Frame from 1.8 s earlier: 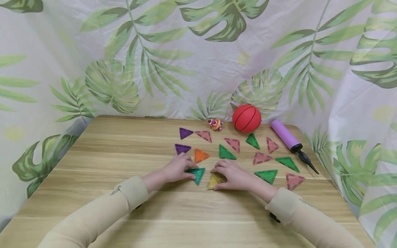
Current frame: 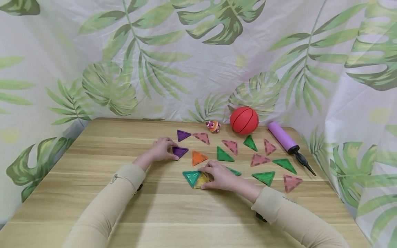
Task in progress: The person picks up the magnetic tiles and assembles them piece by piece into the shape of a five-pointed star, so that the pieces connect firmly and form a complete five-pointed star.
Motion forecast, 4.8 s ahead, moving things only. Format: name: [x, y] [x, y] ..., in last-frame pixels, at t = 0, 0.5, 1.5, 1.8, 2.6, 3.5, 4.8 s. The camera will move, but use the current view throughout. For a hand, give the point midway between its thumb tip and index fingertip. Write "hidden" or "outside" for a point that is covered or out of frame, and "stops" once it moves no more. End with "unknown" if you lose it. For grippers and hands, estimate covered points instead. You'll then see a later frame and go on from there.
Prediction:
teal triangle tile: [192, 177] [192, 177] [192, 177] [192, 177] [192, 177] [192, 177] [190, 164]
yellow triangle tile: [202, 181] [201, 180] [201, 179] [200, 179] [200, 180] [201, 181] [198, 170]
purple triangle tile: [179, 152] [174, 152] [177, 179] [180, 179] [180, 179] [180, 179] [178, 168]
orange triangle tile: [198, 158] [198, 158] [198, 158] [198, 158] [198, 157] [194, 155] [184, 154]
left hand: [172, 151] [166, 147] [172, 171] [175, 171] [187, 155] [184, 154] [173, 150]
right hand: [192, 177] [191, 176] [191, 176] [191, 176] [192, 175] [198, 177] [195, 167]

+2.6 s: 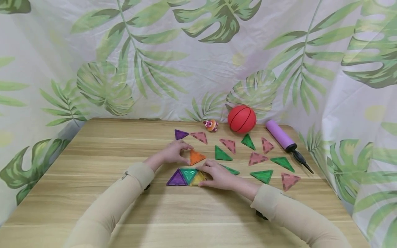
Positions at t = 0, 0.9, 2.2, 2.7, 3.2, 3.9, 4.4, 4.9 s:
teal triangle tile: [189, 175] [189, 175] [188, 165] stops
yellow triangle tile: [198, 180] [199, 181] [196, 170] stops
purple triangle tile: [177, 180] [177, 180] [176, 169] stops
orange triangle tile: [196, 157] [191, 155] [182, 154] [190, 170] [192, 184] [196, 186] [197, 182] [196, 181]
left hand: [185, 155] [182, 154] [170, 150] [176, 167] [180, 179] [185, 180] [185, 176] [179, 154]
right hand: [190, 175] [196, 177] [193, 167] stops

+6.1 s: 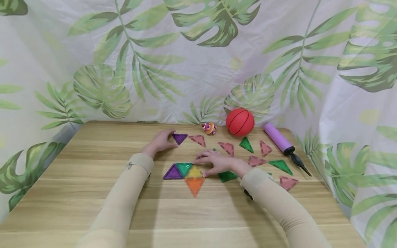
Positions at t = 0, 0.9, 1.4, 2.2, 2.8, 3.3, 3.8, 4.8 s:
teal triangle tile: [184, 168] [184, 168] [184, 168] [184, 168] [184, 168] [184, 168] [185, 169] [165, 163]
yellow triangle tile: hidden [194, 172] [194, 172] [194, 172] [194, 172] [194, 172] [194, 172] [174, 165]
purple triangle tile: [173, 174] [173, 174] [173, 174] [173, 174] [173, 174] [173, 174] [174, 173] [154, 169]
orange triangle tile: [195, 185] [195, 185] [195, 185] [195, 185] [195, 185] [195, 185] [194, 185] [174, 178]
purple triangle tile: [179, 138] [175, 139] [174, 142] [171, 166] [174, 187] [173, 187] [173, 188] [151, 182]
left hand: [170, 137] [168, 140] [167, 143] [165, 169] [168, 190] [167, 190] [171, 175] [151, 169]

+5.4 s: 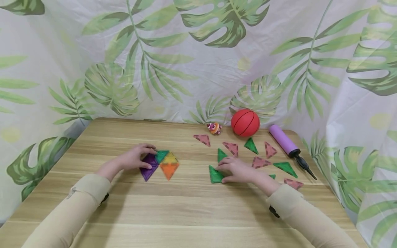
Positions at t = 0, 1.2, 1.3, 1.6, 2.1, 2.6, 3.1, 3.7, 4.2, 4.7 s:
green triangle tile: [215, 176] [195, 165] [195, 165] [197, 165] [197, 165] [196, 166] [189, 165] stops
green triangle tile: [221, 154] [221, 154] [221, 154] [221, 159] [223, 157] [223, 157] [218, 165] [217, 168] stops
left hand: [149, 159] [150, 155] [150, 155] [154, 154] [182, 156] [188, 161] [181, 160] stops
right hand: [211, 175] [190, 164] [190, 164] [204, 159] [215, 157] [213, 156] [210, 165] [209, 169] [208, 171] [209, 166]

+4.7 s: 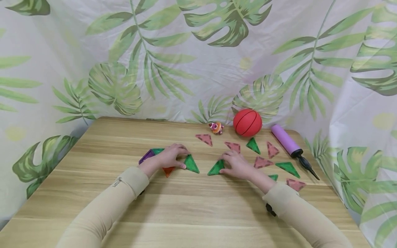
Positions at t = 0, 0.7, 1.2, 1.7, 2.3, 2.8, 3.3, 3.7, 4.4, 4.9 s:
green triangle tile: [191, 165] [191, 165] [191, 165] [191, 165] [192, 165] [192, 165] [192, 164] [192, 165] [191, 157] [192, 154]
green triangle tile: [216, 168] [212, 166] [209, 165] [201, 161] [200, 161] [199, 161] [199, 162] [199, 162] [197, 153] [198, 150]
pink triangle tile: [205, 138] [205, 138] [205, 138] [205, 138] [205, 137] [208, 141] [213, 148] [213, 148] [217, 163] [208, 172]
left hand: [182, 159] [182, 159] [182, 159] [182, 159] [182, 159] [182, 159] [182, 159] [182, 159] [181, 152] [181, 149]
right hand: [211, 166] [207, 164] [201, 163] [192, 160] [196, 148] [203, 151] [211, 154] [209, 149] [213, 162] [204, 170]

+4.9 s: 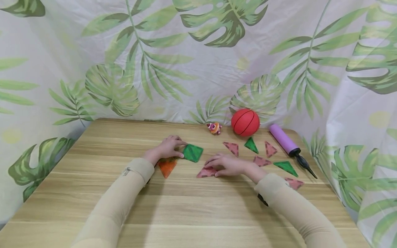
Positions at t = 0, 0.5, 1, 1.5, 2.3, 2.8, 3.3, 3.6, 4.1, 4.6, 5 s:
pink triangle tile: [207, 172] [205, 173] [206, 173] [203, 174] [196, 176] [194, 176] [191, 177] stops
pink triangle tile: [233, 147] [233, 147] [232, 147] [230, 152] [221, 167] [219, 170] [213, 176] [213, 177] [203, 177] [199, 177] [198, 177]
left hand: [179, 149] [182, 151] [194, 170] [191, 173] [187, 175] [188, 176] [185, 177] stops
right hand: [202, 170] [208, 165] [227, 149] [225, 155] [214, 168] [211, 170] [205, 176] [204, 175] [195, 176] [191, 176] [191, 177]

